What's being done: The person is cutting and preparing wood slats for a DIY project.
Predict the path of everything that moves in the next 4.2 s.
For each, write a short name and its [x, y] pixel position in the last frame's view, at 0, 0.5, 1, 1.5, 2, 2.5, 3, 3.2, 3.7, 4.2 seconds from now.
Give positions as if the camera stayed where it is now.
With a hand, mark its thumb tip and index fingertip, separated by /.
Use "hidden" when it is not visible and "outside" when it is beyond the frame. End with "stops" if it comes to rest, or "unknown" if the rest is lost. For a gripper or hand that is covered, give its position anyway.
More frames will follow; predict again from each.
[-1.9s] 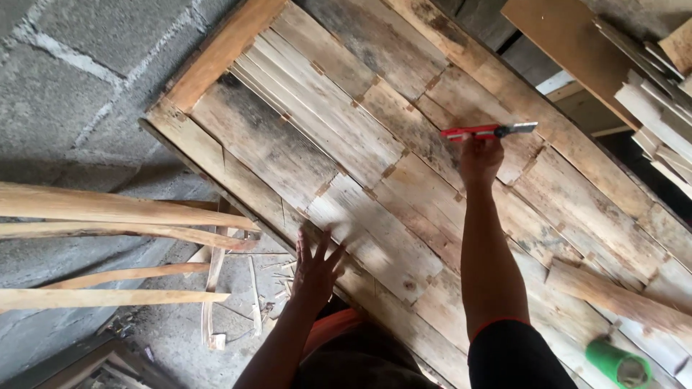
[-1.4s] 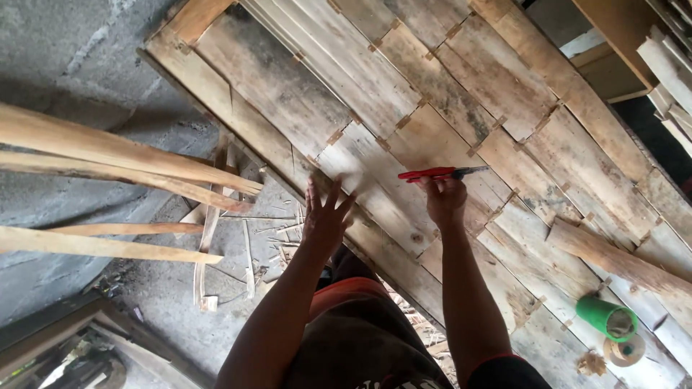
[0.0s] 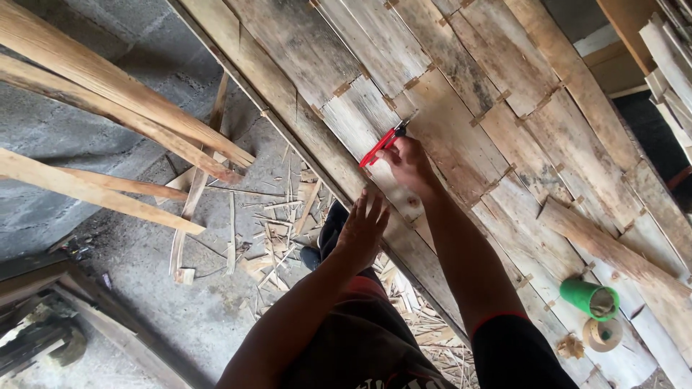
red utility knife: [387, 142] [386, 143] [383, 142] [432, 196] [430, 203] [475, 187] [490, 183] [489, 171] [489, 174] [459, 167]
left hand: [379, 238]/[387, 206] [384, 252]/[385, 207] [381, 247]/[386, 209] [381, 246]/[394, 213] [382, 246]/[396, 214] [381, 239]/[402, 214] [381, 238]/[402, 213] stops
right hand: [378, 153]/[382, 152] [375, 153]/[378, 155] [375, 156]/[379, 152] [422, 210]/[422, 208] [424, 216]/[421, 215] [458, 195]/[461, 195] [468, 191]/[471, 188] [471, 181]/[475, 179] [473, 185]/[477, 183] [451, 174]/[459, 172]

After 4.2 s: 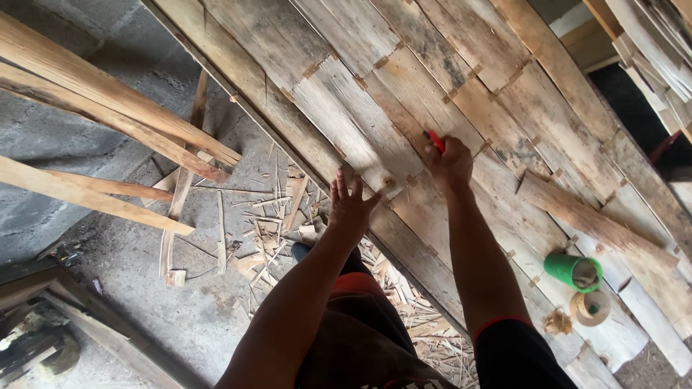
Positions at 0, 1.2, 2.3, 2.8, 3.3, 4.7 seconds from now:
red utility knife: [436, 140] [496, 93] [519, 68] [519, 68] [506, 52] [547, 45]
right hand: [428, 148]/[437, 145] [479, 90]/[476, 93] [500, 64]/[505, 67] [501, 65]/[505, 67] [484, 54]/[488, 59] [529, 37]/[538, 41]

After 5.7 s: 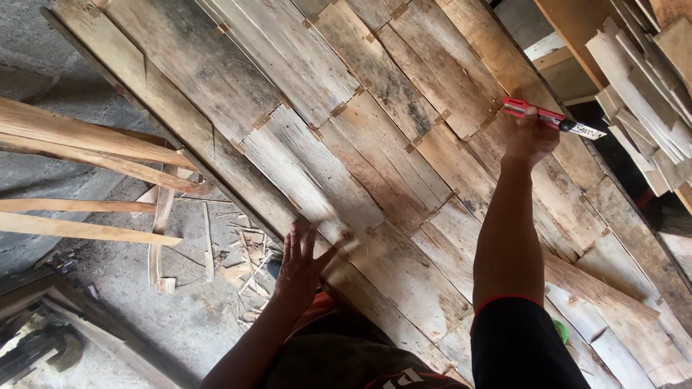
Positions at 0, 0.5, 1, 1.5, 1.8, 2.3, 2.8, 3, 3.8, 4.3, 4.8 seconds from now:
red utility knife: [550, 118] [544, 106] [485, 95] [440, 76] [393, 138] [399, 243] [395, 247] [386, 230] [340, 180] [316, 187] [316, 190]
left hand: [309, 268]/[340, 241] [309, 268]/[340, 242] [308, 269]/[340, 240] [315, 274]/[341, 241] [318, 275]/[340, 240] [325, 280]/[345, 236] [318, 290]/[328, 258] [318, 295]/[327, 262] [324, 296]/[334, 259] [318, 293]/[332, 258] [327, 301]/[335, 259]
right hand: [532, 106]/[536, 108] [531, 111]/[532, 105] [492, 111]/[501, 101] [444, 89]/[446, 70] [401, 149]/[404, 139] [407, 249]/[410, 246] [391, 252]/[400, 244] [388, 233]/[394, 228] [346, 190]/[352, 180] [325, 193]/[327, 184] [325, 196]/[326, 185]

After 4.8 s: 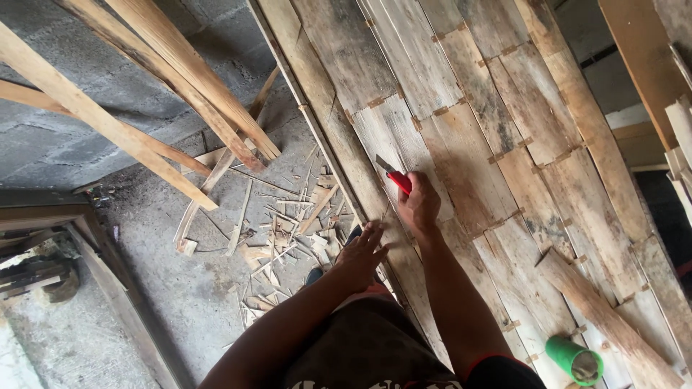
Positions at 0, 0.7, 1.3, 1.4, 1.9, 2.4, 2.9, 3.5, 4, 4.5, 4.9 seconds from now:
red utility knife: [397, 177] [398, 179] [400, 177] [401, 176] [403, 174] [403, 174] [405, 172] [419, 179] [488, 226] [474, 284] [484, 291]
left hand: [371, 281]/[390, 244] [297, 116]/[291, 102] [298, 121]/[302, 123] [302, 132]/[304, 135] [300, 108]/[286, 84] [315, 71]/[291, 27] [326, 89]/[317, 52] [350, 171]/[360, 139] [365, 245]/[390, 212] [409, 238]/[423, 197] [413, 271]/[445, 240]
right hand: [402, 185]/[408, 176] [400, 184]/[406, 176] [399, 184]/[407, 175] [399, 182]/[406, 174] [399, 179]/[407, 175] [399, 178]/[407, 175] [400, 176]/[408, 175] [410, 180]/[415, 177] [468, 224]/[463, 223] [473, 284]/[478, 281] [480, 293]/[486, 291]

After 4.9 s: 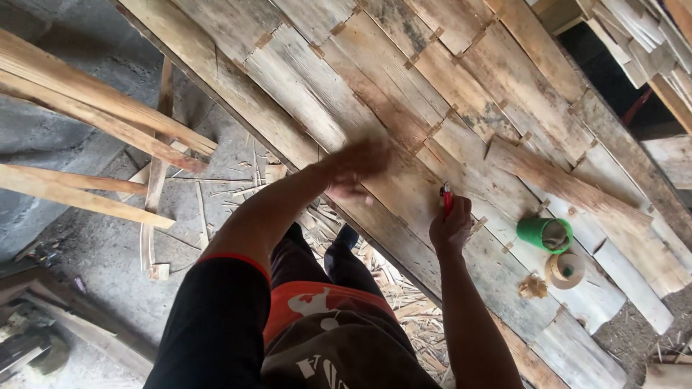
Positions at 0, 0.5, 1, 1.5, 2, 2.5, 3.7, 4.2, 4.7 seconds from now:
red utility knife: [447, 199] [443, 193] [459, 192] [501, 202] [500, 214] [470, 219] [478, 265] [478, 278] [470, 322]
left hand: [372, 205]/[392, 164] [398, 179]/[393, 123] [407, 190]/[406, 141] [413, 221]/[425, 169] [424, 220]/[433, 173] [381, 192]/[365, 147] [404, 299]/[430, 265] [422, 296]/[436, 260] [435, 325]/[454, 285]
right hand: [444, 201]/[448, 197] [442, 199]/[446, 195] [448, 197]/[444, 200] [482, 204]/[478, 200] [484, 214]/[482, 209] [464, 224]/[461, 221] [474, 275]/[470, 271] [479, 295]/[476, 293] [483, 341]/[482, 343]

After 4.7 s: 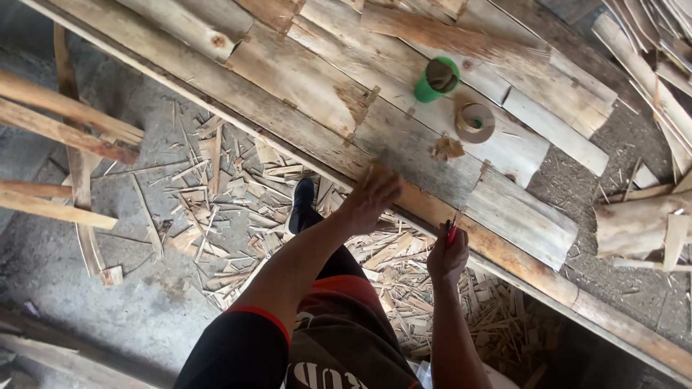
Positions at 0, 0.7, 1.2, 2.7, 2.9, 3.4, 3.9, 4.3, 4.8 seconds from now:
red utility knife: [451, 230] [445, 235] [551, 258] [578, 280] stops
clump of brown tape pieces: [447, 148] [447, 148] [447, 148] [447, 148] [447, 148] [446, 154] [442, 158] [452, 160] [464, 163]
left hand: [396, 228]/[402, 186] [370, 258]/[376, 225] [463, 273]/[471, 243] [455, 195]/[457, 186] [445, 185]/[448, 179] [420, 130]/[416, 119] [445, 121]/[430, 74] [450, 120]/[432, 67] [451, 115]/[438, 63]
right hand: [444, 226]/[445, 230] [456, 249]/[469, 241] [563, 269]/[580, 270] [574, 252]/[594, 244] [516, 218]/[519, 209] [459, 154]/[465, 146] [457, 161]/[459, 157] [467, 169]/[464, 166] [488, 175]/[484, 170]

